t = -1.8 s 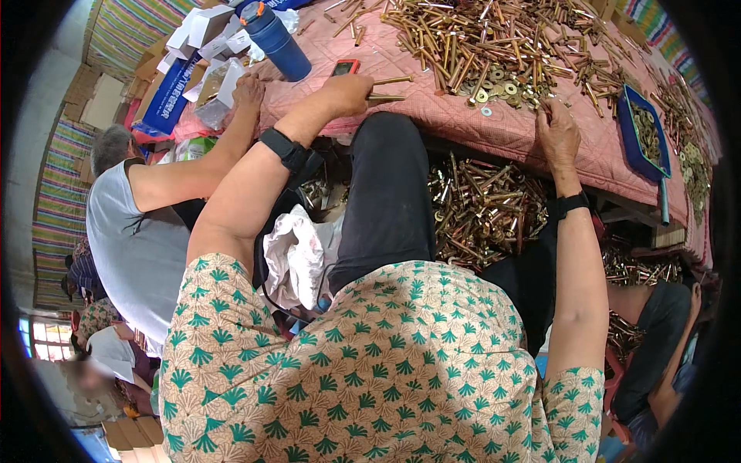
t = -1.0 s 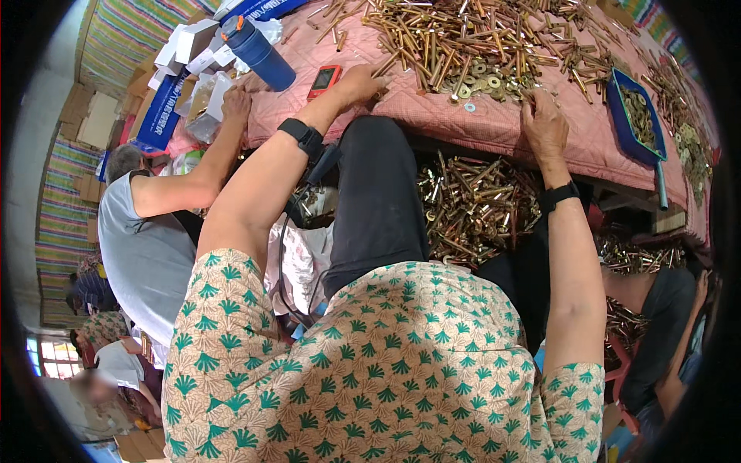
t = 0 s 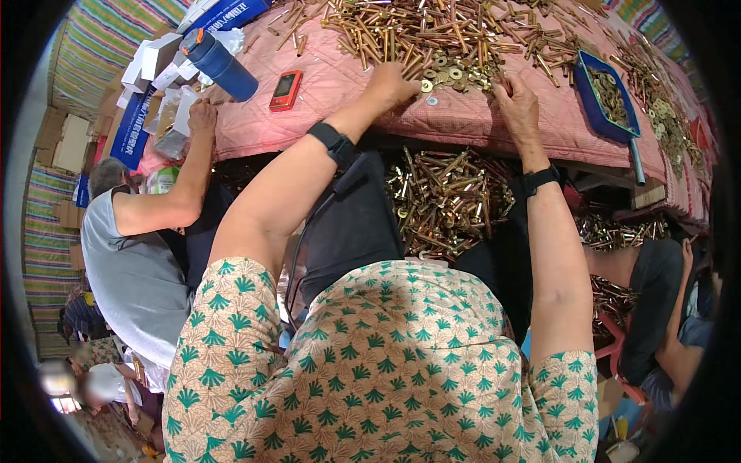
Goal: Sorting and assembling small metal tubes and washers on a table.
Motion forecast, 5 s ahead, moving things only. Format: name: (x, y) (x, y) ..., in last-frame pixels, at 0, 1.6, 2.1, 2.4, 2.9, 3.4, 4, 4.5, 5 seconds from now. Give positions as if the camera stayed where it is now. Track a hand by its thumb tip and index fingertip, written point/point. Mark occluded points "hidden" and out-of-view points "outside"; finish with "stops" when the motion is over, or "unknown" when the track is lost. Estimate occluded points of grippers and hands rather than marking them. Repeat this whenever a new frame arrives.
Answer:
bunch of brass bolts: hidden (428, 87) (429, 91) (434, 94) (434, 99) (425, 92) (414, 81) (415, 80) (423, 86)
brass sleeve tube: hidden (486, 65) (505, 79) (503, 80) (499, 88) (462, 98) (442, 77) (443, 79) (455, 87)
left hand: (424, 85)/(411, 81) (433, 104)/(437, 102) (435, 108)/(437, 107) (441, 115)/(441, 111) (440, 120)/(442, 111) (440, 106)/(446, 106) (426, 92)/(429, 97) (427, 95)/(429, 98) (432, 100)/(436, 99)
right hand: (498, 87)/(501, 84) (468, 72)/(470, 73) (500, 72)/(496, 70) (505, 73)/(504, 74) (505, 80)/(503, 82) (461, 94)/(461, 93) (478, 91)/(479, 86) (467, 94)/(470, 85) (485, 85)/(481, 76)

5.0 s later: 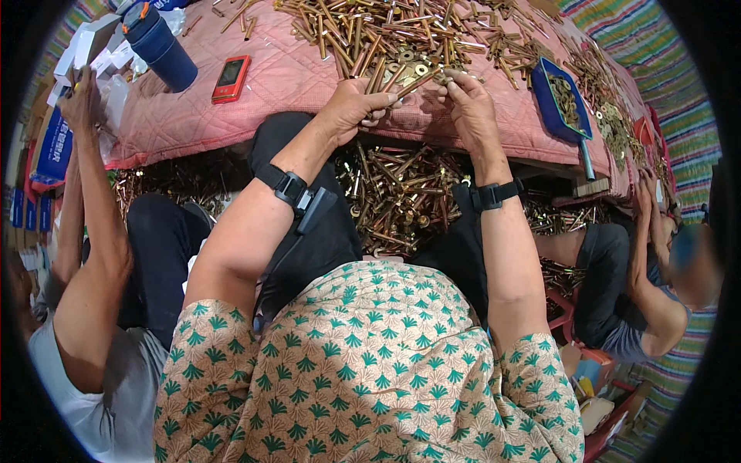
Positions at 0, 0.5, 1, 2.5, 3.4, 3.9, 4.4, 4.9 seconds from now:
bunch of brass bolts: (384, 80) (391, 84) (393, 89) (397, 97) (400, 98) (400, 104) (373, 75) (391, 89)
brass sleeve tube: (418, 82) (425, 92) (425, 99) (429, 111) (429, 117) (427, 124) hidden hidden
left hand: (394, 95)/(397, 94) (400, 105)/(400, 103) (401, 111)/(400, 107) (405, 117)/(406, 110) (406, 121)/(407, 114) (406, 128)/(408, 118) (385, 85)/(391, 84) (401, 108)/(403, 103)
right hand: (449, 82)/(444, 72) (453, 85)/(448, 74) (454, 92)/(449, 84) (454, 100)/(452, 101) (454, 104)/(458, 112) (457, 115)/(460, 126) (411, 88)/(415, 79) (432, 78)/(433, 77)

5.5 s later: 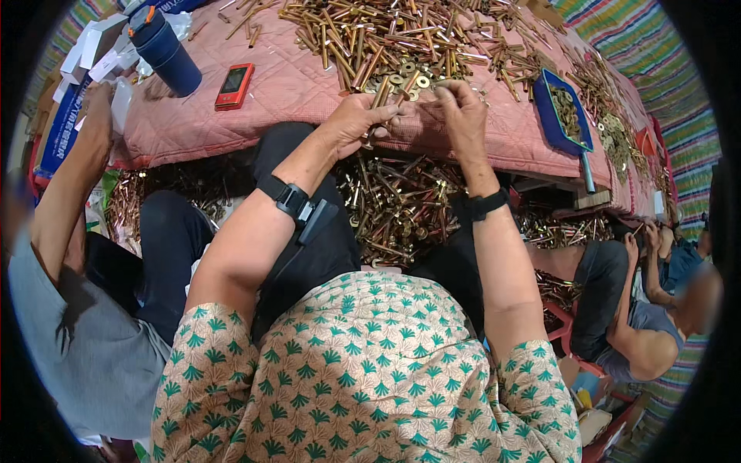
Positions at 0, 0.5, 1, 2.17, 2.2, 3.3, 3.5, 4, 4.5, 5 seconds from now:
bunch of brass bolts: (390, 93) (383, 90) (388, 90) (392, 91) (391, 92) (398, 98) (402, 104) (397, 107) (372, 86) (364, 81)
brass sleeve tube: hidden hidden hidden (426, 56) (426, 57) (462, 91) (464, 85) (450, 102) (408, 85) (397, 71)
left hand: (399, 107)/(404, 108) (393, 99)/(397, 102) (395, 103)/(399, 105) (398, 105)/(401, 106) (398, 105)/(402, 106) (402, 113)/(404, 114) (406, 121)/(406, 123) (411, 122)/(415, 121) (394, 98)/(398, 96) (384, 89)/(388, 84)
right hand: (437, 92)/(436, 89) (460, 91)/(461, 84) (457, 81)/(456, 74) (433, 63)/(432, 58) (433, 64)/(432, 59) (458, 90)/(456, 91) (471, 82)/(464, 81) (452, 96)/(448, 94) (431, 91)/(428, 90) (432, 92)/(432, 85)

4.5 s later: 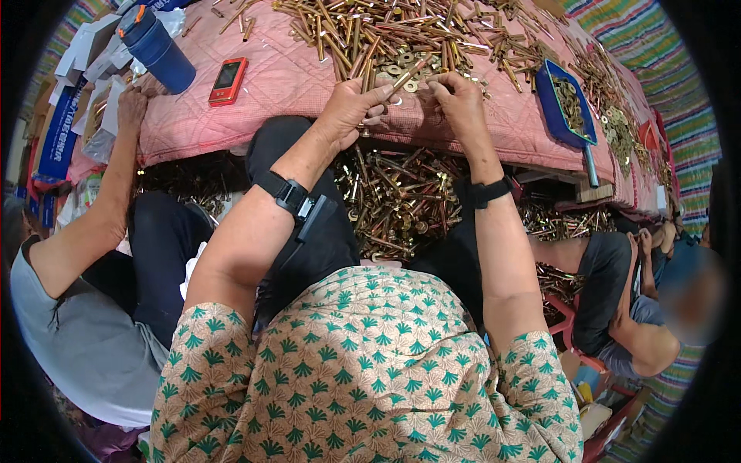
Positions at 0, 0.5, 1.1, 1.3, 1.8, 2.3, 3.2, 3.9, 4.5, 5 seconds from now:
bunch of brass bolts: (369, 78) (360, 73) (365, 75) (367, 76) (379, 85) (386, 89) (392, 97) (393, 105) (382, 94) (386, 92)
brass sleeve tube: (406, 76) (395, 62) (400, 66) (404, 70) (418, 86) (428, 95) (430, 105) (430, 117) hidden hidden
brass bolt: hidden hidden hidden hidden hidden hidden hidden hidden (452, 51) (420, 88)
left hand: (392, 89)/(396, 88) (381, 80)/(385, 75) (384, 83)/(388, 80) (387, 87)/(390, 82) (398, 99)/(399, 95) (405, 107)/(407, 105) (408, 116)/(408, 114) (410, 124)/(411, 120) (399, 90)/(408, 99) (407, 102)/(408, 105)
right hand: (430, 82)/(427, 81) (431, 83)/(431, 76) (460, 95)/(459, 89) (451, 94)/(453, 86) (459, 86)/(456, 82) (457, 85)/(453, 72) (451, 89)/(455, 94) (459, 107)/(459, 108) (451, 73)/(452, 63) (426, 111)/(428, 102)

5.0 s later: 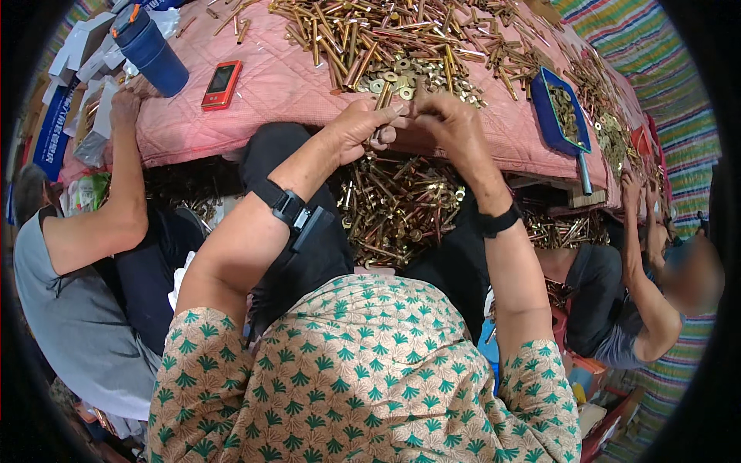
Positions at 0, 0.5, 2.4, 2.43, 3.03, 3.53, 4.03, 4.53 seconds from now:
bunch of brass bolts: (383, 100) (392, 97) (396, 100) (396, 100) (392, 94) (390, 95) (396, 105) (400, 112)
brass bolt: (418, 96) (401, 96) (415, 102) (415, 102) (417, 95) (415, 98) (424, 112) (420, 127)
brass sleeve tube: hidden hidden hidden hidden (459, 67) (474, 68) (466, 95) (461, 112)
flat brass washer: hidden hidden (429, 85) (429, 86) (415, 99) (415, 99) (423, 113) (426, 125)
left hand: (405, 110)/(405, 113) (405, 116)/(406, 115) (402, 117)/(401, 115) (403, 119)/(402, 117) (402, 117)/(399, 113) (401, 119)/(399, 114) (406, 129)/(407, 119) (408, 136)/(409, 128)
right hand: (423, 119)/(426, 110) (456, 95)/(457, 90) (436, 90)/(435, 86) (435, 90)/(434, 87) (460, 74)/(463, 69) (489, 70)/(490, 65) (491, 88)/(485, 85) (491, 97)/(485, 99)

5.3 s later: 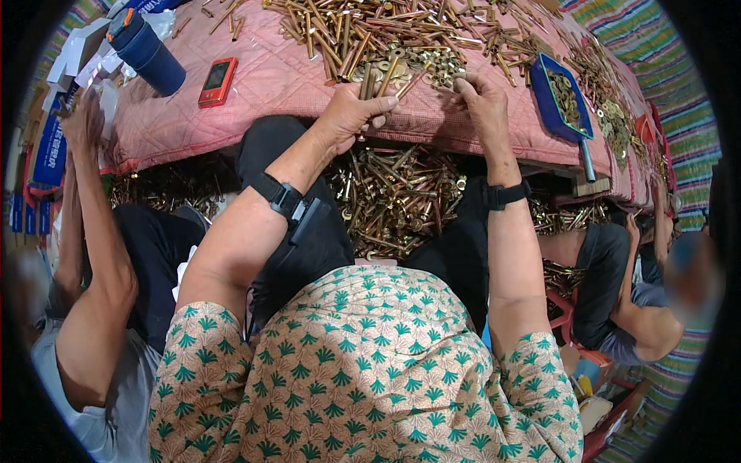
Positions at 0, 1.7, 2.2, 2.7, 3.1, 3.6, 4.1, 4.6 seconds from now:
bunch of brass bolts: (375, 83) (394, 82) (402, 82) (377, 77) (402, 84) (395, 99) (401, 117) (371, 89)
brass bolt: (402, 94) hidden hidden hidden hidden (418, 113) (424, 135) hidden
brass sleeve tube: (412, 82) hidden hidden hidden hidden (427, 108) (433, 131) hidden
left hand: (394, 99)/(394, 98) (411, 111)/(404, 95) (415, 116)/(414, 96) (392, 110)/(388, 95) (405, 114)/(408, 85) (407, 124)/(406, 117) (407, 140)/(407, 135) (383, 92)/(392, 96)

